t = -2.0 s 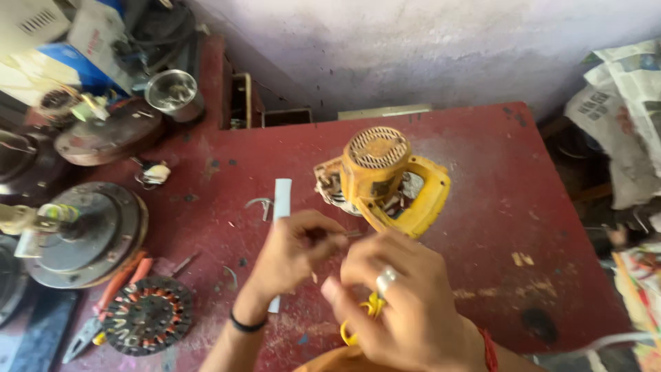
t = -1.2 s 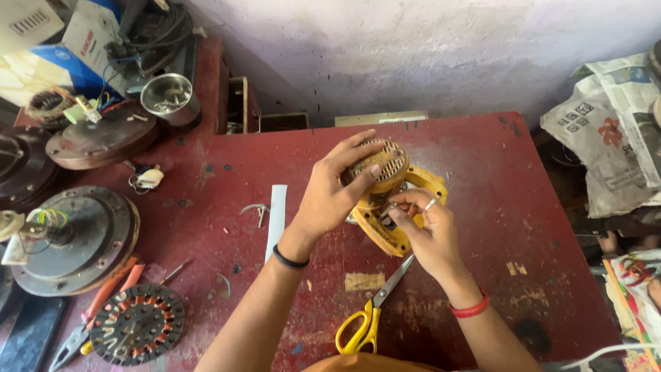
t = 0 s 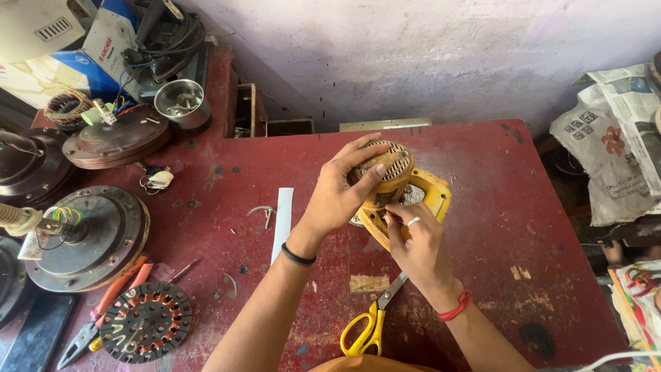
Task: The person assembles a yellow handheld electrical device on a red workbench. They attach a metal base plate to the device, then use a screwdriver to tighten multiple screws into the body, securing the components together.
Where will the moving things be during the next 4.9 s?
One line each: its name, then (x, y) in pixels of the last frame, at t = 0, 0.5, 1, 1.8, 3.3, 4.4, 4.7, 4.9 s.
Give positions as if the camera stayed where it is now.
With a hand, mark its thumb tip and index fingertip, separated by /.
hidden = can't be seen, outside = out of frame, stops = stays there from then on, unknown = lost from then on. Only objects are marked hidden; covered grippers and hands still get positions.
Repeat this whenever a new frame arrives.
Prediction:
yellow-handled screwdriver: (180, 274) (180, 274) (180, 274) (180, 274) hidden (478, 197) (459, 185) (432, 186)
left hand: (383, 167)/(387, 147) (382, 167)/(386, 146) (382, 168)/(387, 146) (381, 168)/(383, 145) (203, 257)/(208, 248) (366, 202)/(368, 192) (382, 206)/(388, 191) (402, 204)/(400, 181)
right hand: (391, 218)/(391, 207) (384, 218)/(389, 207) (380, 216)/(393, 215) (383, 219)/(386, 213) (436, 203)/(432, 205) (490, 189)/(503, 174) (425, 173)/(441, 140) (402, 173)/(417, 141)

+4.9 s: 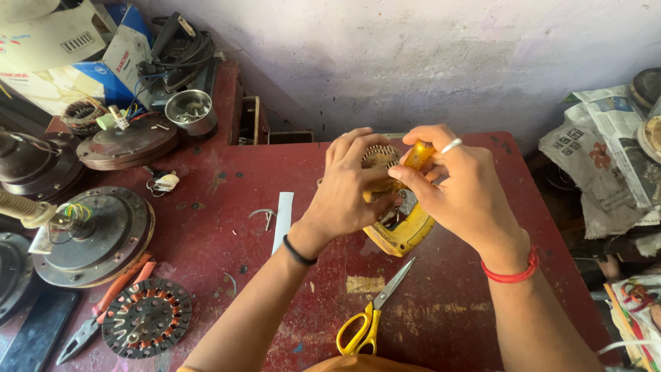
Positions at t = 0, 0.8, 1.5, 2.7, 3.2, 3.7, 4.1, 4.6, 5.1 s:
yellow-handled screwdriver: (411, 165) (396, 167) (396, 171) (406, 163) (404, 175) (410, 166) (421, 164) stops
left hand: (395, 203)/(393, 181) (392, 205)/(394, 189) (393, 205)/(392, 187) (396, 201)/(393, 181) (392, 204)/(391, 192) (397, 202)/(396, 179) (394, 201)/(397, 179) (397, 208)/(387, 197) (398, 203)/(394, 191)
right hand: (393, 171)/(407, 141) (393, 170)/(393, 129) (398, 166)/(396, 150) (382, 166)/(404, 146) (395, 164)/(392, 154) (387, 166)/(406, 146) (392, 175)/(396, 140) (385, 161)/(408, 147) (389, 170)/(391, 142)

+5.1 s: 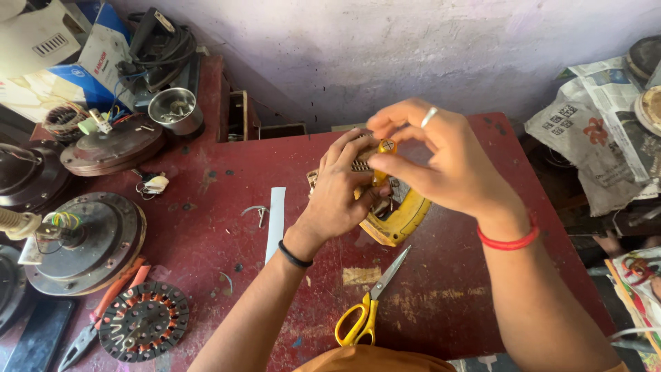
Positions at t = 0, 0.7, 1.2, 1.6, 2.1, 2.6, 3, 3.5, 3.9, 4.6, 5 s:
yellow electric circular saw: (388, 196) (388, 198) (387, 197) (389, 195) (385, 188) (381, 198) (389, 203) (384, 202) (380, 209) (383, 197) (386, 197)
yellow-handled screwdriver: (383, 160) (383, 159) (382, 168) (381, 164) (388, 160) (379, 151) (384, 158) (374, 157) (377, 164) (383, 178) (386, 185)
left hand: (388, 192)/(384, 180) (389, 193)/(384, 173) (390, 194)/(375, 185) (389, 196)/(382, 179) (380, 187)/(371, 156) (387, 187)/(388, 165) (384, 193)/(383, 174) (385, 189)/(378, 148) (377, 192)/(384, 171) (381, 190)/(387, 169) (363, 163)/(375, 129)
right hand: (373, 160)/(374, 131) (368, 162)/(364, 140) (380, 157)/(363, 142) (385, 160)/(363, 142) (391, 156)/(377, 149) (372, 154)/(379, 131) (368, 194)/(387, 184) (340, 138)/(339, 153) (371, 111)/(365, 141) (374, 110)/(366, 132) (363, 151)/(369, 179)

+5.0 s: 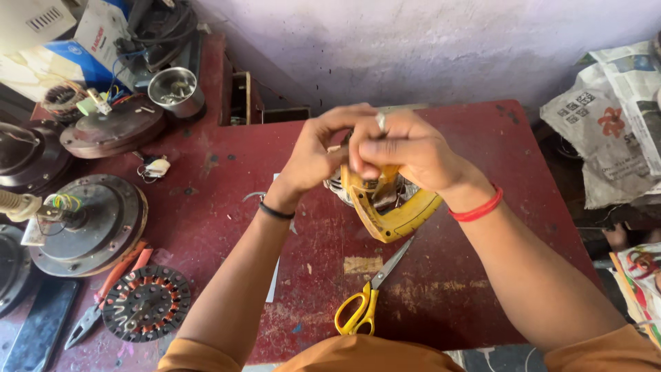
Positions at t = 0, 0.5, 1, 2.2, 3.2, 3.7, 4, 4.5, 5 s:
yellow electric circular saw: (386, 188) (380, 191) (376, 191) (372, 183) (381, 188) (373, 190) (372, 184) (378, 186) (371, 191)
yellow-handled screwdriver: (386, 178) hidden hidden (373, 184) (373, 184) (377, 179) (380, 175) (385, 169) hidden
left hand: (363, 153)/(376, 118) (382, 144)/(385, 121) (376, 143)/(375, 118) (372, 138)/(374, 120) (374, 149)/(372, 120) (357, 127)/(372, 122) stops
right hand: (363, 142)/(369, 171) (367, 140)/(397, 169) (367, 127)/(389, 162) (386, 99)/(393, 141) (387, 158)/(392, 172) (362, 125)/(387, 157) (380, 110)/(385, 149) (378, 130)/(369, 134) (384, 117)/(386, 162)

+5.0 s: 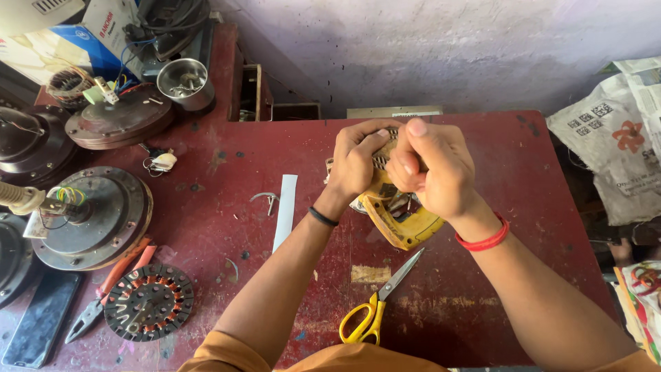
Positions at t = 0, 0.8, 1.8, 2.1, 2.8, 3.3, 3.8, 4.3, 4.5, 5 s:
yellow electric circular saw: (393, 198) (393, 170) (362, 188) (359, 187) (367, 181) (367, 183) (365, 185) (375, 191) (373, 188) (370, 173)
yellow-handled screwdriver: hidden hidden hidden (425, 207) (463, 168) (522, 245) (500, 234) stops
left hand: (382, 134)/(401, 129) (368, 124)/(374, 115) (314, 170)/(313, 155) (311, 191)/(317, 179) (319, 195)/(325, 198) (319, 191)/(324, 197) (307, 164)/(319, 168) (326, 170)/(346, 183) (321, 173)/(341, 180) (326, 171)/(334, 177)
right hand: (423, 125)/(419, 172) (545, 128)/(531, 162) (413, 150)/(408, 145) (365, 218)/(396, 158) (424, 178)/(425, 150) (443, 195)/(444, 195) (419, 185)/(423, 170) (432, 164)/(422, 159) (426, 157)/(415, 152) (418, 199)/(420, 196)

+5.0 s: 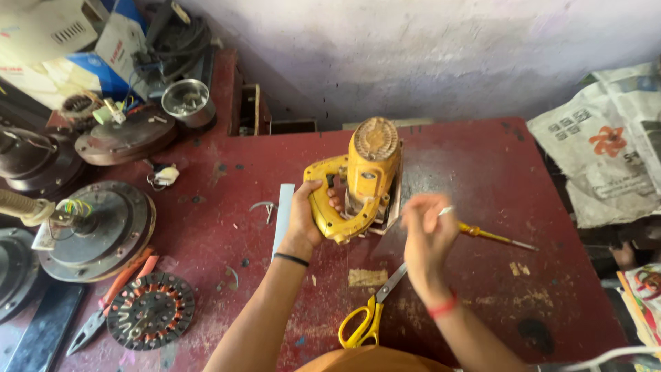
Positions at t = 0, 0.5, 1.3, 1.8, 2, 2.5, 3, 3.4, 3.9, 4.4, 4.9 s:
long silver screw: (268, 214) (268, 214) (275, 215) (280, 216) (280, 216) (260, 232) stops
long silver screw: hidden hidden hidden (276, 213) (275, 209) (364, 219) (368, 221) hidden hidden hidden hidden
left hand: (319, 181)/(327, 187) (328, 189)/(336, 191) (261, 208)/(258, 195) (275, 213)/(273, 208) (273, 200)/(270, 198) (380, 222)/(381, 214) (379, 222)/(383, 209) (381, 242)/(365, 226) (385, 240)/(365, 226) (308, 205)/(318, 199) (302, 185)/(332, 191)
right hand: (406, 205)/(408, 202) (360, 229)/(356, 233) (360, 225)/(358, 231) (382, 249)/(379, 244) (390, 251)/(385, 245) (384, 250)/(377, 248) (385, 249)/(379, 249) (422, 230)/(418, 225) (399, 250)/(394, 247) (394, 289)/(391, 278) (334, 254)/(340, 225)

